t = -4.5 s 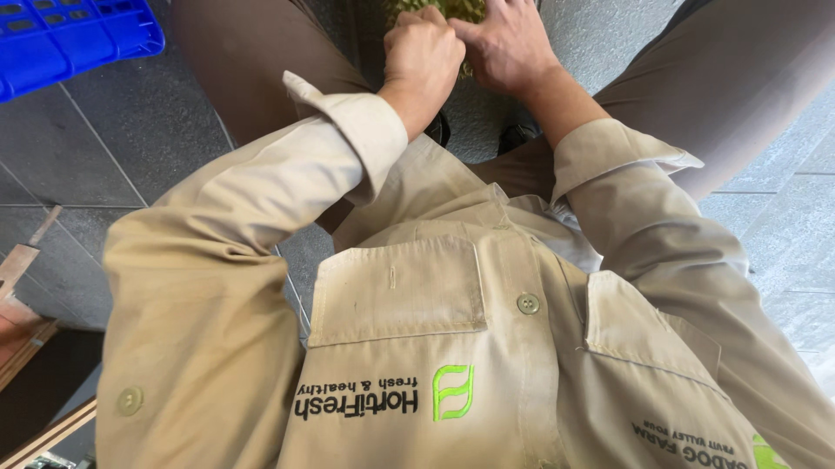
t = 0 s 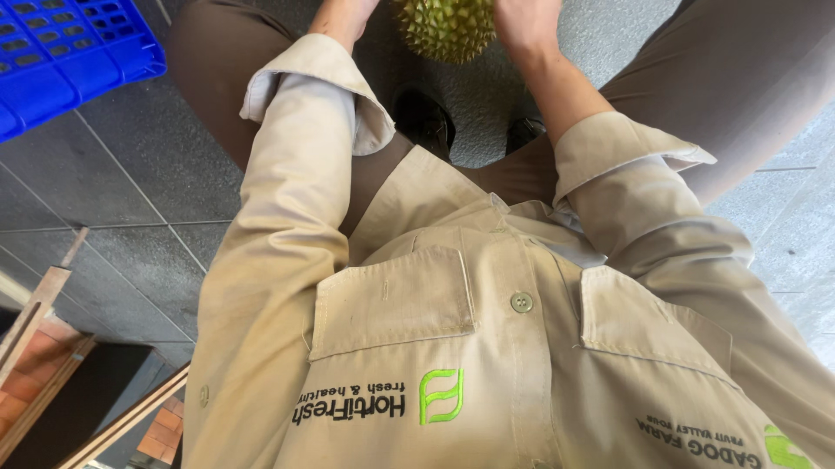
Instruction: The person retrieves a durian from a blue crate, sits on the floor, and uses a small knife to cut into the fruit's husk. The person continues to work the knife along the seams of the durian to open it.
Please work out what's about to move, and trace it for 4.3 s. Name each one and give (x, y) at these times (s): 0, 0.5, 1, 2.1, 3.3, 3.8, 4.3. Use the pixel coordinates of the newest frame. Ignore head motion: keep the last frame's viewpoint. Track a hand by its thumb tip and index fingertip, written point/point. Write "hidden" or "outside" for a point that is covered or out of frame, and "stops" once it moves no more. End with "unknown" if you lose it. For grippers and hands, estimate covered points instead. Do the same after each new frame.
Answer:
spiky green durian: (446, 18) (436, 15) (382, 18) outside outside stops
right hand: (496, 8)/(500, 3) outside unknown

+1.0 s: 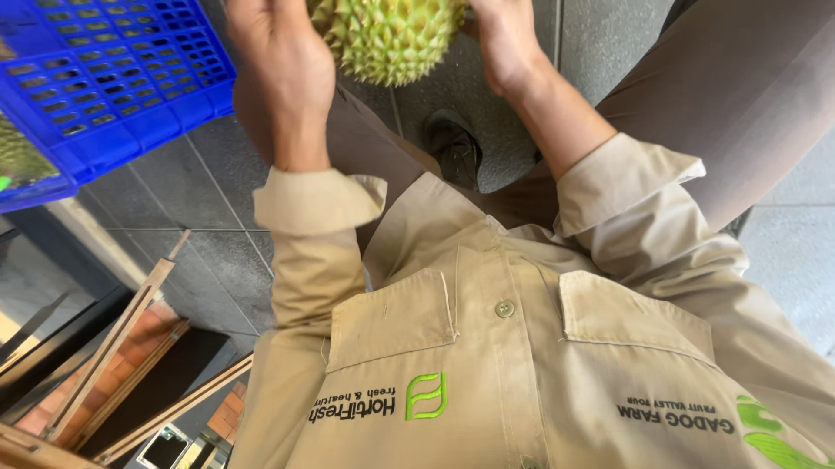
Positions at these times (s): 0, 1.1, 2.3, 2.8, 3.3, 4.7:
spiky green durian: (389, 23) (450, 6) (498, 9) (500, 13) (502, 8) (466, 32)
left hand: outside/(296, 1) outside outside/(435, 9) outside outside/(446, 16) outside

